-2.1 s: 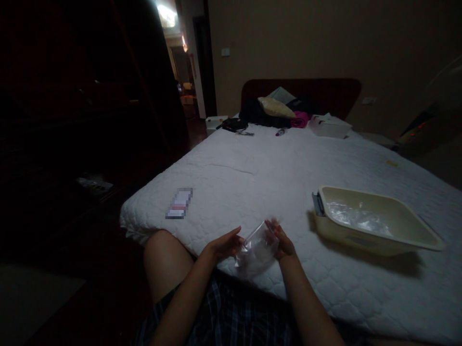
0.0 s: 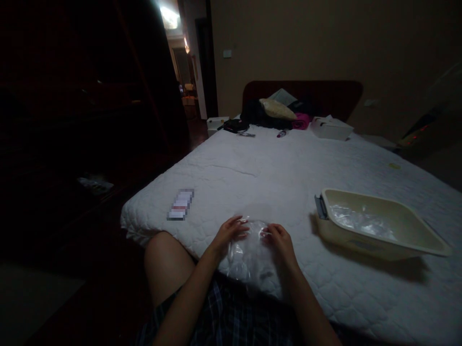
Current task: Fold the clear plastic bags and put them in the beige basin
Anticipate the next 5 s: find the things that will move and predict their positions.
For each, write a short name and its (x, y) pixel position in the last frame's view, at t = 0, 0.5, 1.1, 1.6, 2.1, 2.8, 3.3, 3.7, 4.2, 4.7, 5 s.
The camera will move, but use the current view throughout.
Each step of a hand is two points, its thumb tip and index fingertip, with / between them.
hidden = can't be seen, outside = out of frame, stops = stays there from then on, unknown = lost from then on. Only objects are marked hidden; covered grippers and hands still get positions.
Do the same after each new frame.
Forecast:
clear plastic bag: (251, 252) (254, 245) (257, 240) (255, 239) (249, 239) (257, 234) (258, 234) (256, 237) (254, 239) stops
left hand: (241, 223)/(242, 217) (240, 217)/(245, 219) (238, 218)/(235, 216) (231, 224)/(230, 222) (229, 227)/(229, 226) (227, 225)/(232, 222) (226, 226)/(234, 224) (232, 225)/(235, 223) stops
right hand: (269, 223)/(268, 227) (268, 218)/(269, 221) (271, 213)/(273, 210) (274, 213)/(275, 210) (262, 220)/(261, 217) (226, 243)/(224, 242) (231, 240)/(225, 235) (240, 225)/(238, 220) (244, 218)/(244, 213) (239, 224)/(238, 219) (244, 219)/(243, 214)

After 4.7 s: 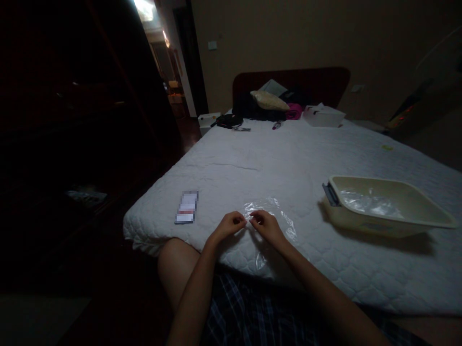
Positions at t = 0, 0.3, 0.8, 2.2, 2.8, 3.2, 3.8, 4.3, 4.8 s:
left hand: (247, 222)/(245, 222) (247, 222)/(246, 220) (245, 220)/(247, 216) (249, 228)/(252, 229) (249, 229)/(252, 229) (249, 229)/(252, 230) (251, 231)/(254, 227) (256, 237)/(256, 231) (257, 233)/(256, 231)
right hand: (251, 220)/(250, 215) (256, 215)/(254, 210) (260, 216)/(256, 215) (260, 258)/(258, 258) (262, 251)/(258, 243) (259, 259)/(257, 260) (260, 220)/(260, 220) (263, 228)/(261, 227) (272, 224)/(270, 215)

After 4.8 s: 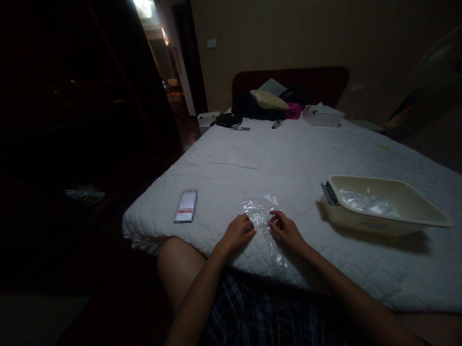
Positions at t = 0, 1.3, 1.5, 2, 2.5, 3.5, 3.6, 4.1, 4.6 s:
clear plastic bag: (264, 227) (266, 226) (268, 226) (268, 223) (260, 214) (260, 213) (260, 213) (258, 210) (257, 210)
left hand: (256, 232)/(255, 230) (255, 229)/(260, 225) (259, 237)/(264, 231) (262, 232)/(266, 225) (251, 227)/(255, 218) (253, 223)/(255, 220) (253, 223)/(255, 217) (253, 222)/(255, 214) (253, 219)/(253, 213)
right hand: (271, 223)/(269, 214) (280, 227)/(274, 222) (288, 242)/(278, 237) (278, 237)/(276, 224) (273, 220)/(266, 214) (263, 220)/(261, 222) (262, 220)/(261, 222) (262, 217)/(262, 214) (262, 212)/(266, 209)

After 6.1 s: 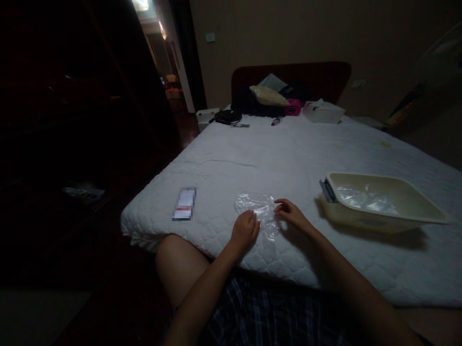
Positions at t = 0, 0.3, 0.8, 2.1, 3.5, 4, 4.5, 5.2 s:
right hand: (276, 210)/(274, 204) (276, 209)/(274, 202) (279, 207)/(279, 207) (287, 229)/(284, 228) (278, 248)/(269, 244) (276, 244)/(271, 242) (276, 236)/(273, 236) (271, 215)/(269, 215)

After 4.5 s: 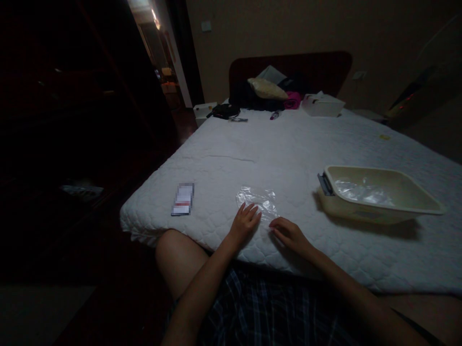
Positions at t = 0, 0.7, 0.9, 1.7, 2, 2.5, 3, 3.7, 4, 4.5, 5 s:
right hand: (274, 230)/(271, 229) (269, 209)/(267, 209) (261, 203)/(259, 204) (266, 214)/(264, 212) (266, 230)/(262, 230) (280, 226)/(277, 225) (283, 215)/(276, 210) (268, 203)/(263, 198) (267, 202)/(263, 197) (268, 200)/(264, 195) (271, 218)/(266, 215)

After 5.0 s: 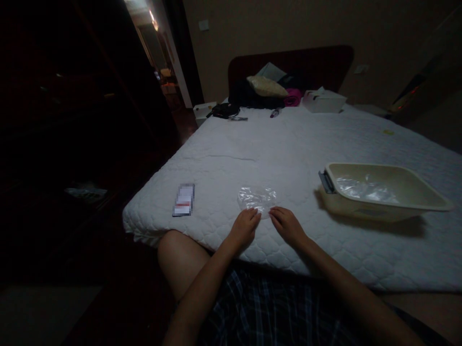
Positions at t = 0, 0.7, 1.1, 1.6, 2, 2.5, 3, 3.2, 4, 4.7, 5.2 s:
left hand: (254, 223)/(262, 214) (237, 205)/(236, 204) (243, 206)/(239, 203) (240, 210)/(237, 213) (241, 209)/(241, 211) (256, 220)/(254, 213) (256, 220)/(256, 216) (260, 225)/(263, 218) (255, 218)/(259, 212) (249, 211)/(250, 208) (264, 228)/(265, 225)
right hand: (271, 217)/(267, 214) (277, 214)/(270, 211) (262, 220)/(259, 213) (263, 229)/(262, 213) (266, 226)/(264, 213) (264, 218)/(262, 213) (266, 214)/(265, 208) (265, 215)/(264, 209) (272, 208)/(269, 207) (269, 208)/(266, 204) (279, 221)/(278, 220)

